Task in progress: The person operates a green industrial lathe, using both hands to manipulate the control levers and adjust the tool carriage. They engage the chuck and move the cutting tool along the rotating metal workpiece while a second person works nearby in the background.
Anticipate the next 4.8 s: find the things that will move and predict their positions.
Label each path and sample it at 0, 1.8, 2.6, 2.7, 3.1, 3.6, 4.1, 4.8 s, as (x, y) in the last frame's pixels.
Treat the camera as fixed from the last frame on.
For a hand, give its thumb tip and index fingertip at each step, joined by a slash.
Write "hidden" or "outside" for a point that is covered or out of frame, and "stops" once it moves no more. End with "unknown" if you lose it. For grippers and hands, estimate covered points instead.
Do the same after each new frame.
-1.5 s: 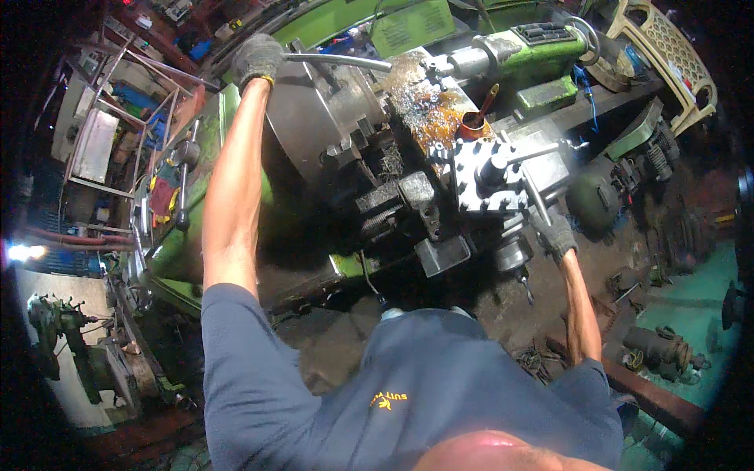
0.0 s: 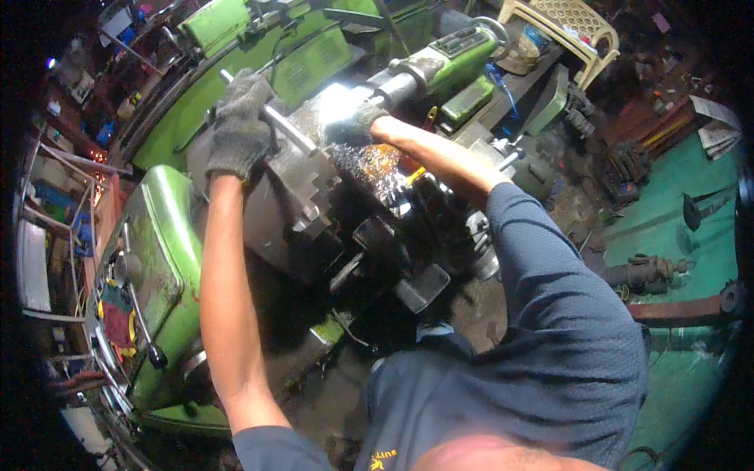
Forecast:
T-handle chuck key: (269, 112) (210, 134) (218, 137) (223, 140) (266, 124) (276, 115) (268, 101) (246, 125)
large round lathe chuck: (283, 194) (272, 179) (272, 179) (272, 179) (280, 173) (232, 194) (289, 183) (286, 185)
left hand: (271, 99)/(263, 91) (208, 124)/(195, 108) (208, 139)/(194, 114) (218, 138)/(203, 112) (239, 116)/(219, 86) (227, 182)/(216, 148) (262, 98)/(238, 83) (234, 106)/(233, 107)
right hand: (339, 136)/(334, 136) (539, 93)/(537, 101) (529, 190)/(530, 197) (536, 188)/(538, 199) (541, 182)/(538, 178) (544, 225)/(542, 220) (538, 193)/(535, 188) (470, 37)/(467, 30)

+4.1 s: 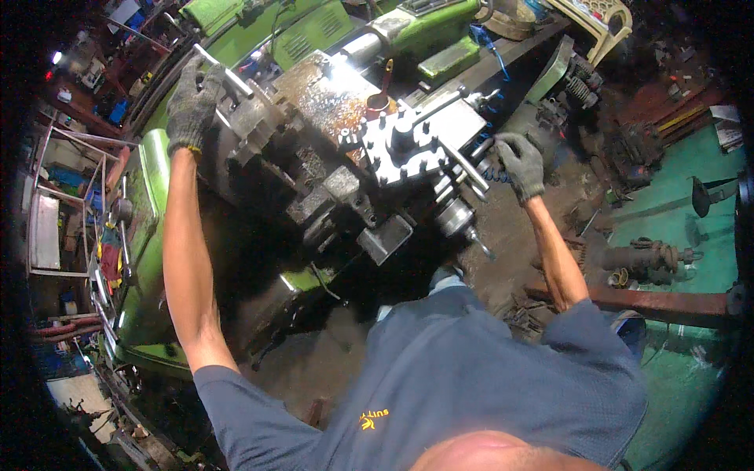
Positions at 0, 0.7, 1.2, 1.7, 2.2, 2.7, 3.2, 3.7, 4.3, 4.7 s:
T-handle chuck key: (222, 71) (207, 91) (201, 93) (200, 97) (216, 79) (220, 76) (225, 82) (230, 86) (227, 86) (222, 94)
short hollow steel workpiece: hidden outside outside (486, 55) (495, 105) (452, 176) (334, 44) hidden hidden hidden
left hand: (217, 69)/(203, 60) (200, 78)/(204, 79) (194, 83)/(195, 85) (194, 84)/(200, 81) (212, 67)/(208, 61) (211, 65)/(212, 55) (217, 70)/(214, 61) (221, 76)/(219, 67) (221, 73)/(218, 67) (211, 89)/(214, 74)
right hand: (502, 144)/(501, 140) outside outside (476, 74)/(478, 66) (509, 117)/(490, 110) (466, 177)/(452, 164) (387, 69)/(375, 58) (303, 98)/(300, 97) (298, 109)/(298, 103) (298, 112)/(286, 109)

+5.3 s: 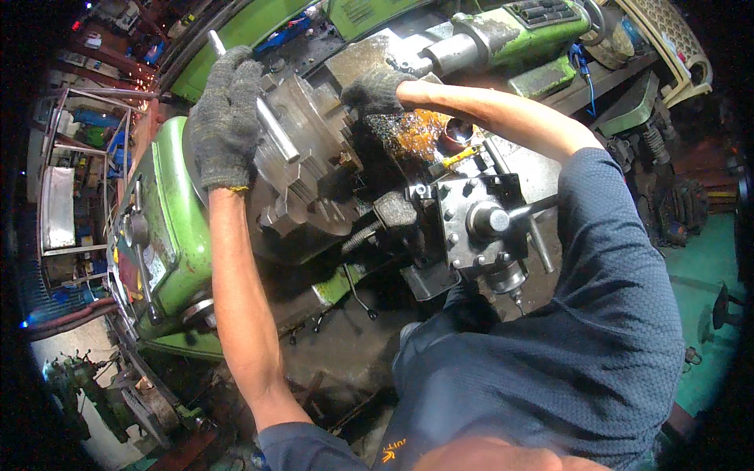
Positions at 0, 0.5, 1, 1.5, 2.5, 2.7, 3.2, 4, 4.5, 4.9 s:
T-handle chuck key: (257, 102) (237, 103) (227, 84) (216, 97) (206, 104) (266, 65) (283, 111) (252, 117) (255, 113) (251, 101)
long steel extension pipe: (528, 215) (528, 215) (528, 215) (528, 215) (522, 213) (524, 196) (519, 86) (418, 2) (349, 24) (370, 13)
left hand: (248, 69)/(243, 57) (230, 59)/(229, 49) (329, 12)/outside (172, 184)/(170, 173) (314, 14)/(298, 14) (277, 71)/(254, 72) (294, 125)/(268, 132) (270, 120)/(249, 127) (269, 127)/(249, 131) (264, 104)/(245, 109)
right hand: (361, 113)/(348, 102) (358, 110)/(342, 104) (363, 105)/(350, 98) (355, 112)/(338, 110) (524, 230)/(520, 239) (525, 222)/(532, 220) (568, 125)/(570, 117) outside outside outside

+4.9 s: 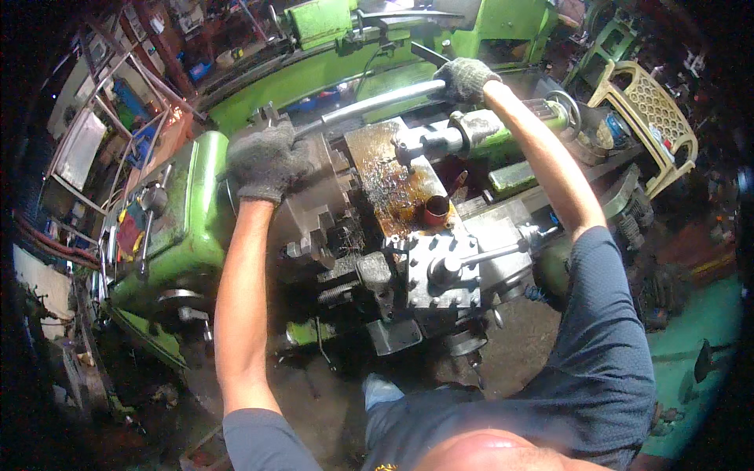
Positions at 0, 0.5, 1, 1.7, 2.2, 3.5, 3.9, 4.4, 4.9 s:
T-handle chuck key: (292, 137) (285, 121) (287, 120) (304, 110) (285, 111) (292, 339) (254, 347) (244, 336) (244, 336)
long steel extension pipe: (389, 99) (410, 113) (403, 116) (425, 144) (403, 129) (497, 281) (488, 284) (481, 289) (503, 284)
gear lever with black knob: (147, 239) (147, 239) (147, 239) (147, 239) (147, 239) (147, 239) (147, 239) (147, 239) (161, 226)
left hand: (300, 142)/(286, 141) (318, 130)/(305, 121) (305, 127)/(291, 120) (332, 119)/(322, 106) (313, 114)/(308, 103) (298, 343)/(287, 337) (247, 321)/(241, 318) (167, 292)/(168, 283) (217, 262)/(181, 249)
right hand: (432, 95)/(442, 86) (468, 124)/(477, 117) (451, 130)/(467, 126) (490, 173)/(507, 167) (467, 155)/(489, 154) (501, 304)/(505, 313) (497, 291)/(490, 290) (498, 288)/(492, 289) (507, 288)/(503, 289)

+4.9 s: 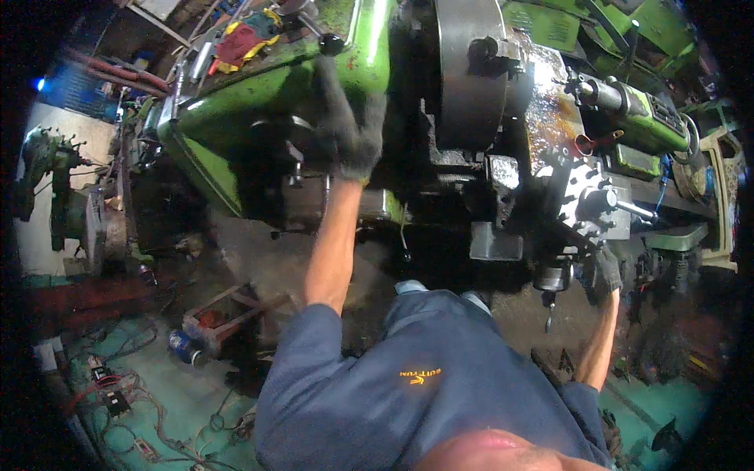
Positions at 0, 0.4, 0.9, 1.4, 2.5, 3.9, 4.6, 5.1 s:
long steel extension pipe: (603, 241) (600, 244) (583, 223) stops
thin bent spindle control lever: (404, 235) (398, 231) (395, 215) hidden hidden hidden hidden hidden
left hand: (377, 90)/(332, 62) (418, 261)/(413, 256) (408, 247)/(407, 240) (421, 304)/(413, 293) (424, 297)/(420, 296) (582, 197)/(572, 185) (600, 198)/(581, 189) (595, 193)/(587, 186)
right hand: (595, 248)/(589, 247) (598, 256)/(594, 257) (597, 290)/(585, 293) (548, 358)/(549, 358) (544, 343)/(546, 346) (657, 157)/(655, 154) (616, 156)/(610, 139) (594, 147)/(587, 139)

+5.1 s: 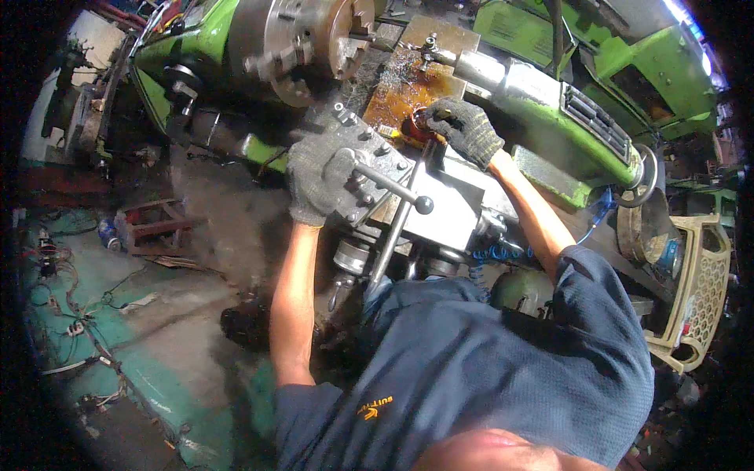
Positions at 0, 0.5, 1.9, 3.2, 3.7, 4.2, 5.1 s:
small oil brush: (434, 117) (440, 107) (394, 42) (395, 40) (456, 109) (455, 115) (455, 115)
left hand: (353, 155)/(350, 147) (353, 155)/(352, 143) (351, 156)/(351, 152) (344, 160)/(345, 154) (340, 165)/(340, 157) (364, 169)/(349, 145) (364, 182)/(351, 161)
right hand: (433, 122)/(430, 113) (453, 95)/(452, 89) (406, 47)/(407, 40) (400, 46)/(402, 38) (456, 104)/(457, 101) (520, 144)/(526, 134) (596, 207)/(601, 208)

